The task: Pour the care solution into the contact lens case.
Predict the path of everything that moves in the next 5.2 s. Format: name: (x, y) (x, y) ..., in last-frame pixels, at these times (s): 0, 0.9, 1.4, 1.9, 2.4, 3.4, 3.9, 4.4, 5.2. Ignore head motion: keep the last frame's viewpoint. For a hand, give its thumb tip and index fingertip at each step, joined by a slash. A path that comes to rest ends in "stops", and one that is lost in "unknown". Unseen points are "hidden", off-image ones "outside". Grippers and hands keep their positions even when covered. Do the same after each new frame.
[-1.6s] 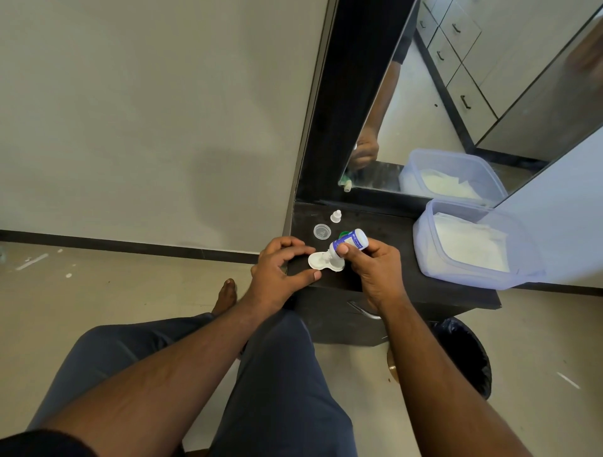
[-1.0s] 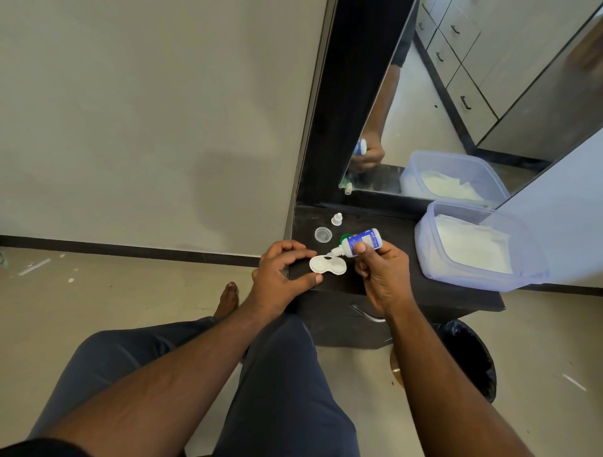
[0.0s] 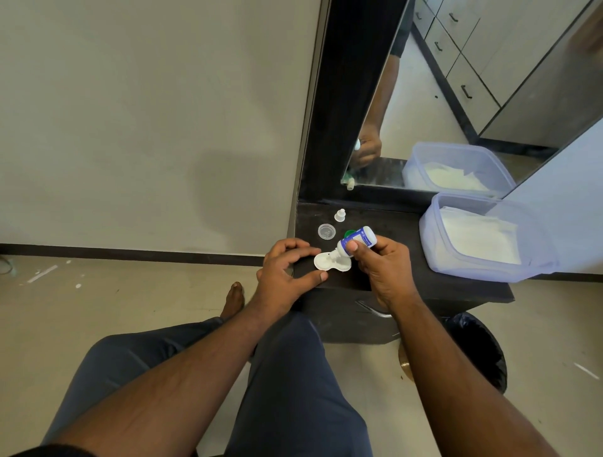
white solution bottle with blue label: (357, 241) (356, 241) (356, 242) (384, 228) (387, 237) (375, 241) (380, 238) (375, 240) (389, 235)
right hand: (349, 242)/(351, 237) (345, 244)/(347, 238) (347, 243)/(347, 239) (384, 223)/(374, 230) (388, 230)/(378, 236) (369, 235)/(367, 234) (376, 232)/(371, 237) (369, 234)/(369, 233) (388, 229)/(379, 234)

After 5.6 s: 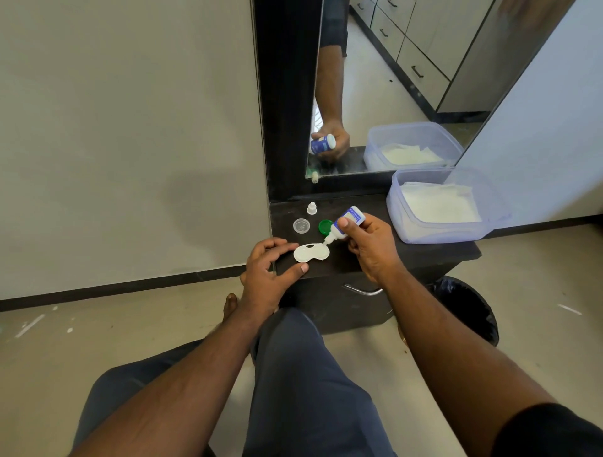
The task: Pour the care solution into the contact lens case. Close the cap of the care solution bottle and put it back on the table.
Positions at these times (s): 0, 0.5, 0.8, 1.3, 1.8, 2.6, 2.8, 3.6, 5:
white solution bottle with blue label: (347, 222) (344, 225) (344, 225) (358, 216) (357, 218) (351, 218) (350, 217) (347, 220) (357, 219)
small white bottle cap: (312, 208) (312, 208) (312, 208) (312, 208) (318, 201) (330, 188) (337, 199) (336, 208) (335, 212)
left hand: (305, 264)/(297, 243) (305, 264)/(297, 243) (304, 265)/(297, 244) (297, 254)/(295, 243) (325, 196)/(315, 193) (327, 180)/(327, 173) (334, 190)/(333, 182) (342, 192)/(331, 203) (341, 193)/(330, 214)
right hand: (340, 219)/(340, 221) (336, 221)/(336, 220) (337, 222)/(337, 221) (352, 218)/(354, 211) (344, 230)/(359, 209) (343, 230)/(351, 212) (343, 230)/(350, 212) (338, 231)/(344, 217) (344, 232)/(349, 211)

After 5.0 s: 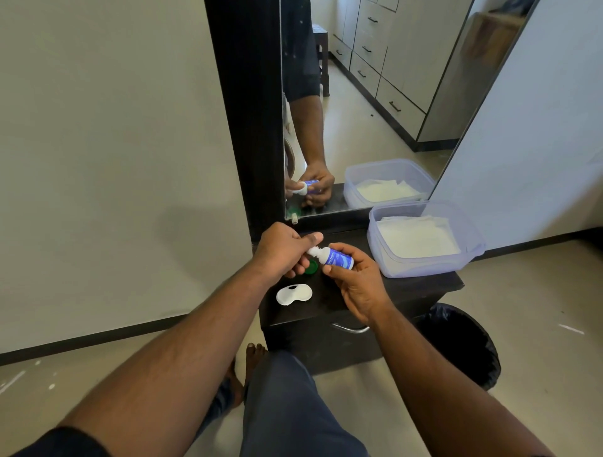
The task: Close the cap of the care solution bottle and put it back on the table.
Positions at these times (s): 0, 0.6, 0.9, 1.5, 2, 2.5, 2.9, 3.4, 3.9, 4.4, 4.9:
white solution bottle with blue label: (336, 258) (338, 259) (331, 256) (305, 266) (311, 264) (308, 264) (313, 263) (303, 264) (311, 264) (316, 282) (331, 242)
small white bottle cap: (315, 252) (321, 240) (304, 239) (290, 244) (293, 231) (291, 230) (297, 231) (290, 231) (306, 241) (315, 261) (334, 228)
left hand: (318, 233)/(309, 254) (324, 248)/(327, 233) (318, 238)/(306, 241) (293, 235)/(289, 223) (284, 229)/(291, 218) (280, 215)/(292, 205) (289, 222)/(295, 223) (301, 228)/(299, 219) (318, 243)/(316, 230) (317, 254)/(320, 227) (293, 269)/(286, 243)
right hand: (324, 272)/(328, 250) (341, 247)/(327, 250) (319, 263)/(321, 248) (304, 265)/(300, 252) (328, 251)/(296, 258) (324, 247)/(288, 262) (329, 248)/(294, 262) (303, 269)/(299, 257) (303, 283)/(304, 258) (317, 296)/(310, 269) (325, 251)/(334, 231)

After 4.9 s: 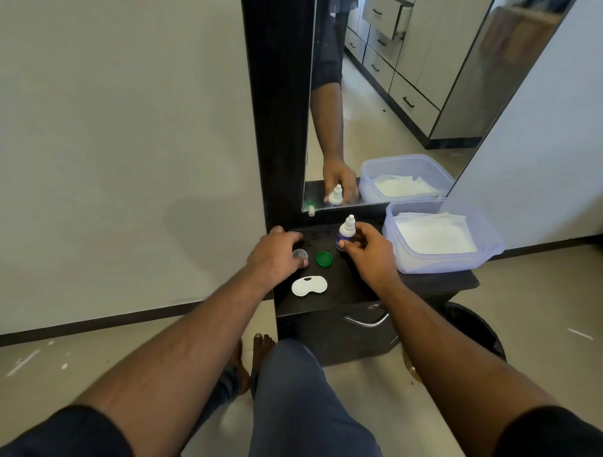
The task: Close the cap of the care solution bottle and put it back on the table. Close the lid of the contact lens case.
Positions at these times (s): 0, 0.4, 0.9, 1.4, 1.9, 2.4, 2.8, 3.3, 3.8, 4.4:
clear round lens case lid: (300, 255) (302, 256) (291, 262) (298, 286) stops
left hand: (308, 260)/(300, 234) (308, 268)/(305, 244) (302, 265)/(291, 260) (305, 293)/(300, 273) (307, 292)/(299, 278) (303, 294)/(301, 276) (296, 297)/(301, 273) (309, 293)/(299, 279) (305, 290)/(301, 277) (313, 297)/(302, 262)
right hand: (341, 244)/(350, 224) (328, 282)/(332, 253) (315, 302)/(311, 264) (317, 295)/(313, 272) stops

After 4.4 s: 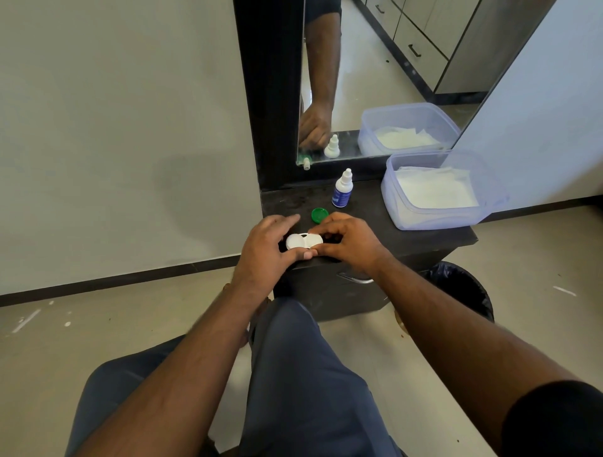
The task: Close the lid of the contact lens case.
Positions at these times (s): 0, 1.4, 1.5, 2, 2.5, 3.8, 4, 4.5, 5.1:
green round lens case lid: (319, 215) (319, 215) (319, 215) (319, 215) (319, 215) (332, 231) (319, 234) (316, 238) (316, 239)
left hand: (309, 252)/(298, 217) (288, 250)/(297, 228) (294, 255)/(297, 220) (302, 249)/(299, 234) (302, 252)/(299, 233) (303, 249)/(299, 225) stops
right hand: (314, 250)/(309, 231) (312, 251)/(308, 231) (312, 251)/(308, 231) (313, 251)/(307, 231) (319, 238)/(316, 217) (334, 242)/(327, 220) (322, 244)/(310, 225) (314, 247)/(307, 231) (314, 248)/(314, 232)

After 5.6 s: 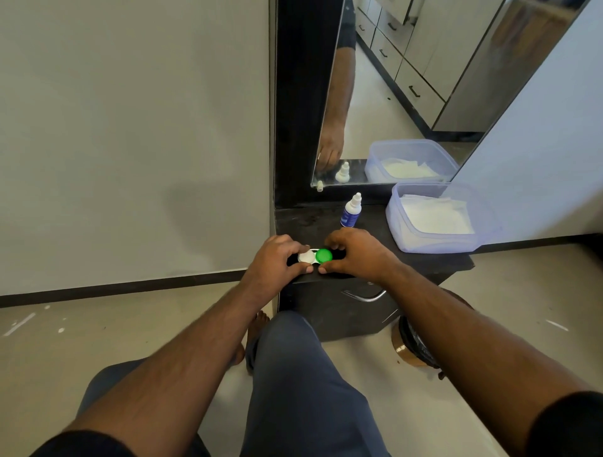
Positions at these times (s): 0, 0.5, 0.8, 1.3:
left hand: (312, 264)/(309, 244) (312, 266)/(309, 244) (311, 265)/(308, 246) (313, 272)/(307, 225)

